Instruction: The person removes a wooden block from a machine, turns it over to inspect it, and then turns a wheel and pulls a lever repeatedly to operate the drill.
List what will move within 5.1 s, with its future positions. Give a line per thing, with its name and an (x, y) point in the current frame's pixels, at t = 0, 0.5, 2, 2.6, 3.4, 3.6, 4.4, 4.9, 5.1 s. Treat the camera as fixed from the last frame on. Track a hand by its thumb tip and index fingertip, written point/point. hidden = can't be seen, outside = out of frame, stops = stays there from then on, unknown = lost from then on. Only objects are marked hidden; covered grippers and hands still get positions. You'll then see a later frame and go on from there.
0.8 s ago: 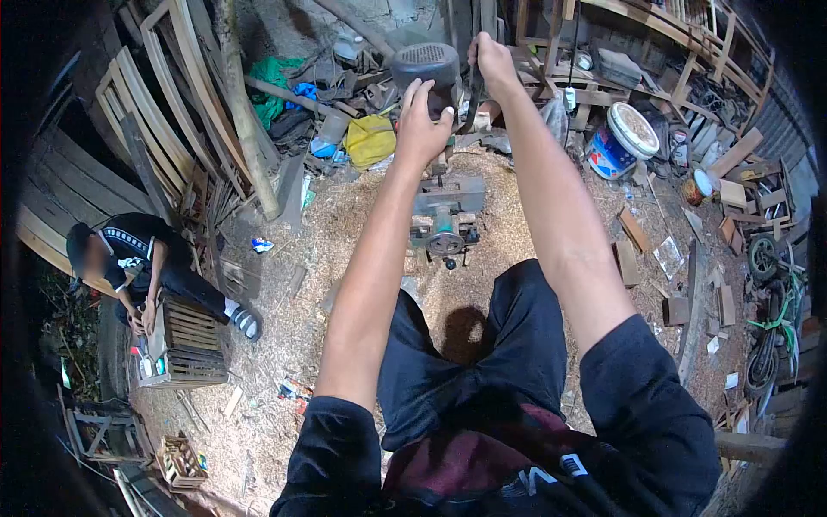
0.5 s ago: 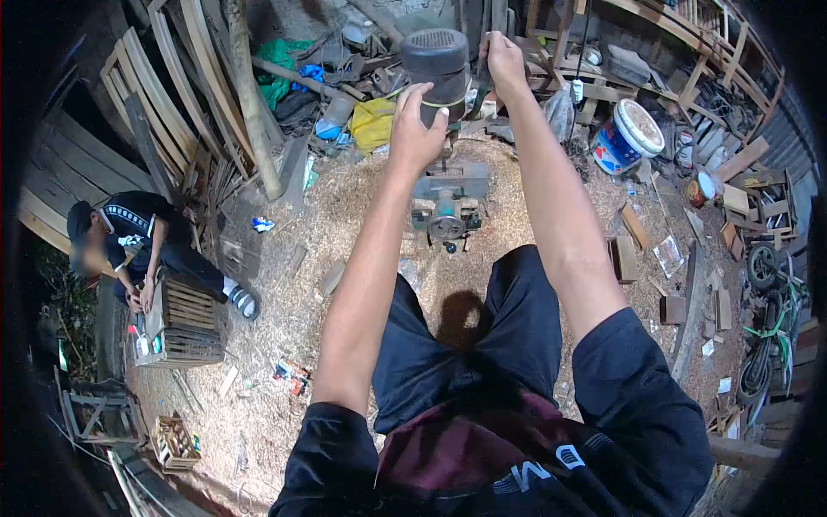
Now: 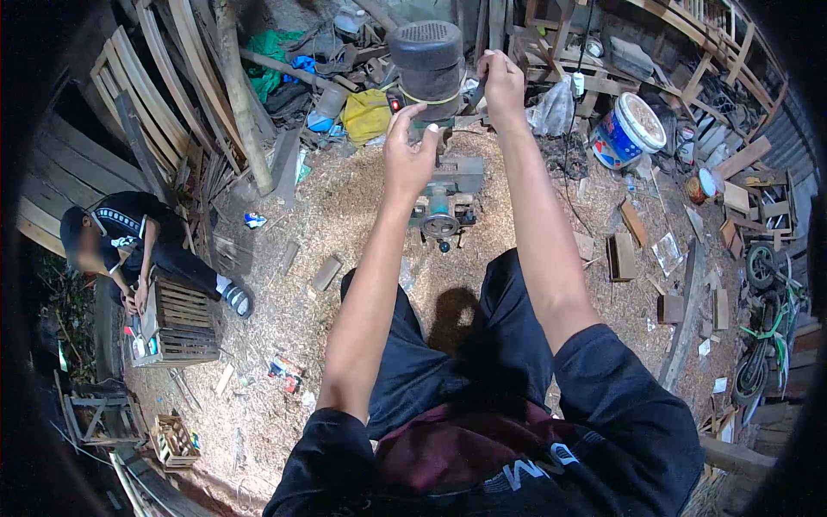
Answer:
long metal drill lever: (479, 88) (481, 106) (474, 64) (474, 64) (473, 29) (473, 12) (480, 37) (479, 61) (480, 66)
left hand: (434, 128)/(425, 107) (422, 136)/(416, 118) (418, 247)/(412, 235) (419, 244)/(416, 223) (432, 49)/(416, 26) (431, 44)/(416, 24) (430, 53)/(416, 30) (443, 90)/(415, 48) (440, 93)/(417, 51)
right hand: (490, 53)/(483, 70) (491, 75)/(485, 93) (443, 248)/(443, 246) (454, 244)/(461, 242) (467, 28)/(480, 28) (457, 7)/(466, 16) outside (474, 3)/(472, 21) (477, 11)/(472, 29)

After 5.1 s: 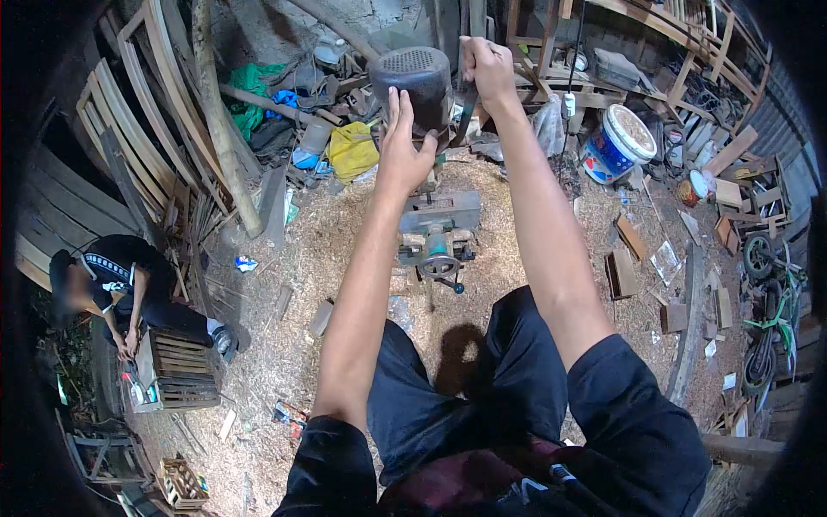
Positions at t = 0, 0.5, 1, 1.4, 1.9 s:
long metal drill lever: (470, 98) (471, 121) (470, 135) (470, 135) (455, 86)
left hand: (431, 134)/(403, 89) (423, 146)/(412, 116) (400, 154)/(395, 138) (393, 169)/(390, 157) (414, 230)/(410, 220)
right hand: (466, 39)/(462, 60) (475, 81)/(480, 104) (482, 123)/(488, 137) (484, 102)/(478, 122) (463, 223)/(466, 220)

